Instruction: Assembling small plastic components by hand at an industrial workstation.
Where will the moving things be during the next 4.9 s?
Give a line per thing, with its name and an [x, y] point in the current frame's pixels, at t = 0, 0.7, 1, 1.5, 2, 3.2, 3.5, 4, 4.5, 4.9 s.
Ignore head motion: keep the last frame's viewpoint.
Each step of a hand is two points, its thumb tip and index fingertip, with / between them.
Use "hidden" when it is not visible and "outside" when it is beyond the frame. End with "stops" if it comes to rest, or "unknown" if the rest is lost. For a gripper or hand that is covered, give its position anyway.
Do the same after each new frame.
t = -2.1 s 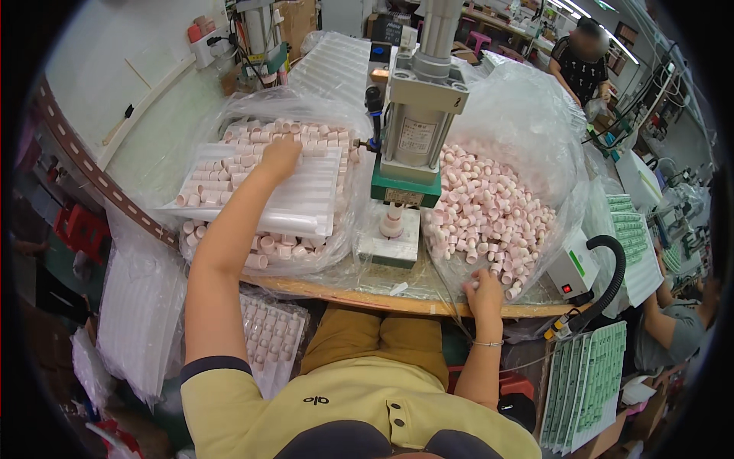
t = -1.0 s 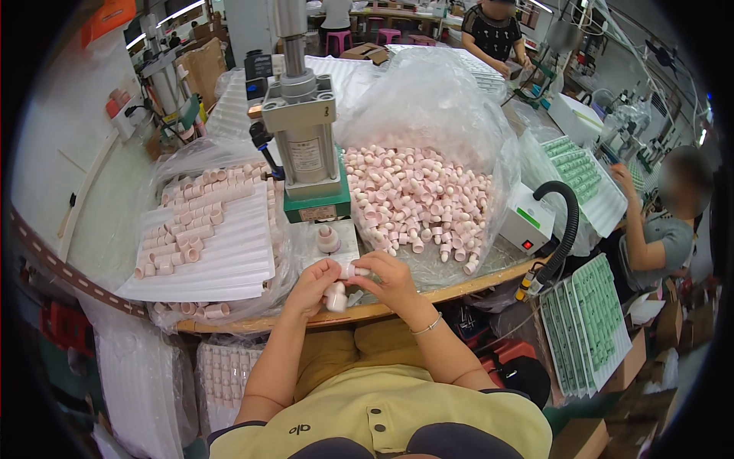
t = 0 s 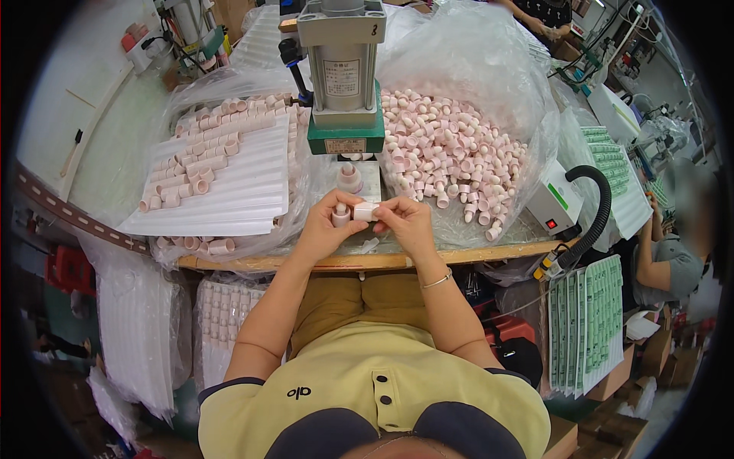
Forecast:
pink dropper cap with white bulb: [341, 213] [315, 209] [305, 207] [345, 237] [351, 254] hidden hidden [302, 352] hidden hidden
pink dropper cap with white bulb: [349, 173] [349, 172] [319, 188] [368, 236] [372, 253] hidden hidden [315, 347] hidden hidden
pink plastic sleeve: [364, 211] [373, 186] [351, 167] [350, 174] stops
pink insert with white bulb: [377, 212] [389, 182] hidden hidden hidden hidden hidden hidden hidden hidden
left hand: [365, 220]/[360, 208] [350, 180]/[343, 166] [309, 193]/[312, 183] [363, 241]/[366, 206] [372, 261]/[375, 224] [511, 309]/[525, 294] [477, 307]/[488, 292] [326, 354]/[317, 334] [277, 355]/[264, 343] [286, 361]/[269, 345]
right hand: [376, 212]/[377, 210] [378, 183]/[374, 181] [349, 176]/[354, 164] [391, 225]/[389, 227] [357, 279]/[356, 266] [524, 290]/[515, 293] [486, 288]/[485, 285] [325, 346]/[308, 326] [333, 334]/[327, 326] [342, 331]/[337, 323]

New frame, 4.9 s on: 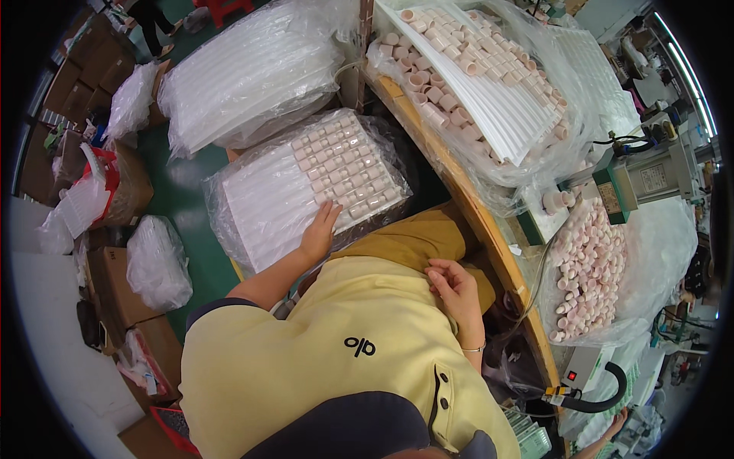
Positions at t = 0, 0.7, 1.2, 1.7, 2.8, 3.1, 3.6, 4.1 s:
pink plastic sleeve: [561, 200] [561, 200] [561, 200] [561, 200] [561, 200] [561, 200] [561, 200] [548, 176]
pink plastic sleeve: hidden hidden hidden [462, 67] [543, 242] [536, 242] [558, 251] [559, 200]
pink insert with white bulb: hidden hidden hidden [560, 302] [554, 256] [541, 257] [562, 262] hidden
left hand: [331, 233]/[339, 209] [328, 237]/[322, 215] [462, 65]/[468, 62] [456, 77]/[463, 67] [539, 229]/[534, 244] [533, 230]/[528, 241] [553, 214]/[552, 199] [554, 156]/[560, 164]
right hand: [433, 274]/[432, 263] [554, 291]/[560, 289] [553, 304]/[564, 303] [555, 302]/[566, 308] [543, 263]/[558, 252] [532, 260]/[546, 251] [551, 254]/[561, 248] [543, 205]/[557, 197]

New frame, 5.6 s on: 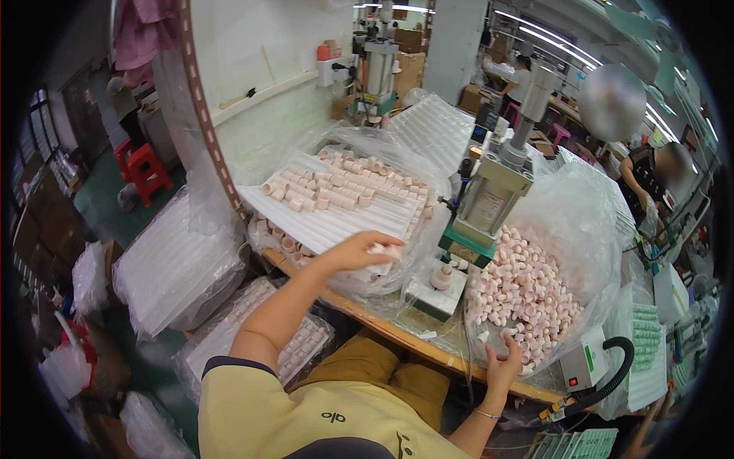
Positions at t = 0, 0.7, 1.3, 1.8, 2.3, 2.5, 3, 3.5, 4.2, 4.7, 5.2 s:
pink plastic sleeve: hidden hidden hidden [414, 330] [409, 330] [410, 335] [426, 303] [401, 270] [366, 225] hidden hidden
pink plastic sleeve: [444, 273] [444, 273] [444, 273] [444, 273] [444, 273] [444, 273] [444, 273] [445, 273] [378, 220] hidden hidden
pink plastic sleeve: [391, 251] [429, 321] [433, 322] [436, 323] [429, 325] [432, 331] [446, 320] [464, 272] [446, 274] stops
pink insert with white bulb: hidden [477, 340] [463, 321] [449, 327] [452, 327] [453, 328] [455, 328] hidden hidden hidden hidden
left hand: [392, 262]/[402, 245] [416, 320]/[422, 311] [437, 356]/[446, 345] [428, 311]/[431, 315] [426, 315]/[424, 326] [428, 316]/[425, 332] [442, 305]/[440, 301] [444, 268]/[445, 263] [373, 205]/[378, 202] [400, 204]/[406, 192] [396, 195]/[399, 185]
right hand: [493, 350]/[504, 343] [476, 344]/[480, 338] [454, 322]/[464, 328] [446, 335]/[454, 325] [437, 340]/[443, 329] [438, 344]/[444, 335] [448, 333]/[457, 317] [454, 276]/[462, 268] [465, 302]/[488, 285] [497, 353]/[510, 345] [504, 345]/[516, 341]

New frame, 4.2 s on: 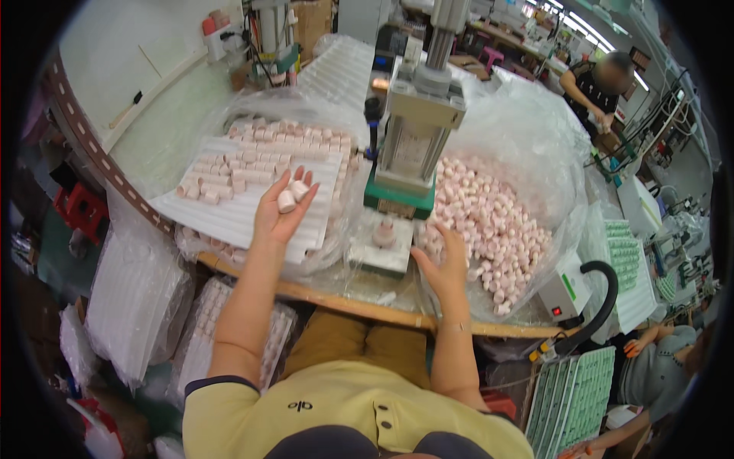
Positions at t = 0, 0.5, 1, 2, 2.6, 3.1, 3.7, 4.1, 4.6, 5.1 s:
pink plastic sleeve: [286, 201] hidden hidden [371, 291] [381, 292] [388, 284] [397, 273] hidden hidden hidden
pink plastic sleeve: [299, 189] hidden hidden [384, 298] [394, 299] hidden hidden hidden hidden hidden
pink plastic sleeve: [385, 228] [385, 228] [385, 228] [385, 228] [385, 228] [387, 235] [416, 277] hidden hidden hidden
pink plastic sleeve: hidden hidden [307, 144] [400, 283] [408, 279] [404, 229] [389, 230] stops
pink insert with white bulb: hidden hidden [478, 285] [411, 287] [418, 279] [418, 234] hidden hidden hidden hidden
left hand: [288, 175]/[294, 170] [324, 162]/[327, 147] [315, 154]/[315, 144] [394, 272]/[400, 284] [401, 270]/[407, 280] [388, 236]/[378, 216] [417, 287]/[412, 236] [489, 362]/[502, 344] [504, 380]/[515, 367] [269, 359]/[267, 340]
right hand: [418, 254]/[439, 230] [469, 295]/[480, 285] [474, 288]/[485, 281] [414, 297]/[412, 284] [415, 287]/[421, 273] [408, 235]/[413, 223] [428, 271]/[424, 270] [502, 351]/[494, 348] [525, 376]/[515, 376] [493, 308]/[484, 316]

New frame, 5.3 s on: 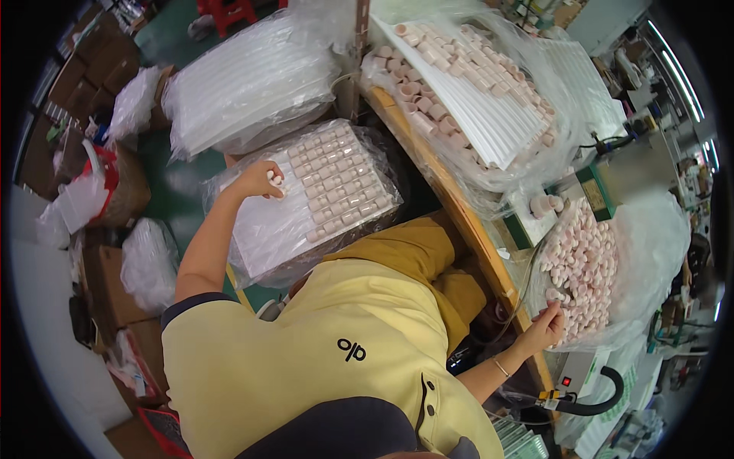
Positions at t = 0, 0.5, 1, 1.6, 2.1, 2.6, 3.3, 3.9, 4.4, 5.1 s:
pink plastic sleeve: [547, 204] [547, 204] [547, 204] [547, 204] [547, 204] [547, 204] [547, 204] [547, 204] [528, 180] [529, 191]
pink plastic sleeve: hidden hidden hidden hidden [518, 90] [557, 250] [552, 245] [566, 255] [561, 201] [559, 201]
pink insert with white bulb: hidden hidden hidden [548, 305] [546, 300] [545, 263] [536, 252] [544, 264] hidden hidden
left hand: [285, 197]/[286, 181] [315, 218]/[304, 204] [300, 205]/[293, 193] [476, 111]/[479, 99] [502, 107]/[505, 91] [544, 238]/[548, 248] [531, 231]/[520, 246] [543, 228]/[535, 228] [533, 154]/[541, 162] [513, 98]/[524, 92]
right hand: [560, 305]/[549, 306] [572, 294]/[563, 296] [553, 293]/[561, 296] [543, 298]/[550, 300] [542, 297]/[550, 298] [536, 265]/[551, 256] [528, 262]/[542, 255] [537, 262]/[550, 255] [535, 202]/[546, 201] [536, 296]/[546, 296]

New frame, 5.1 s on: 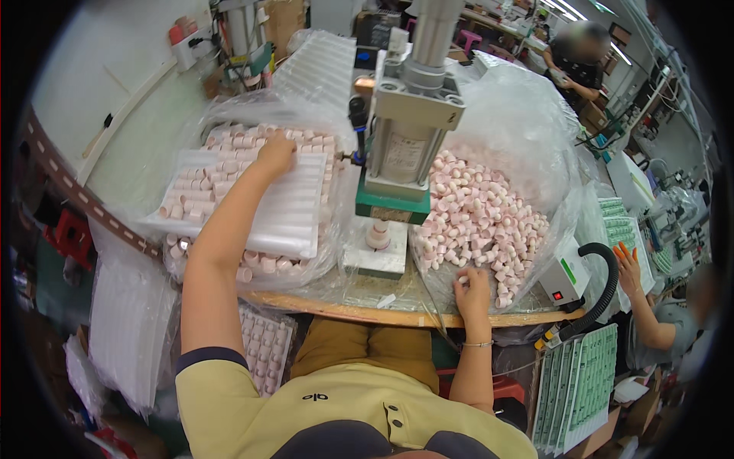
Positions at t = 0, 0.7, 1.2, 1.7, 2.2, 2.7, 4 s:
pink plastic sleeve: [356, 240] [362, 255] [324, 243] [286, 230] [252, 219] hidden [379, 278]
pink plastic sleeve: [378, 232] [378, 232] [378, 232] [379, 236] [264, 205] hidden [396, 282]
pink plastic sleeve: hidden [388, 251] [396, 269] [398, 238] [377, 232] stops
pink insert with white bulb: [463, 279] [425, 263] [413, 274] [411, 236] hidden hidden hidden
left hand: [289, 161]/[292, 145] [380, 256]/[381, 244] [390, 262]/[390, 266] [379, 220]/[372, 218] [250, 191]/[255, 184] [245, 202]/[250, 186] [400, 264]/[402, 260]
right hand: [458, 282]/[466, 275] [422, 273]/[426, 256] [404, 284]/[413, 266] [402, 246]/[410, 230] [416, 267]/[432, 239] [463, 302]/[470, 292] [416, 259]/[422, 243]

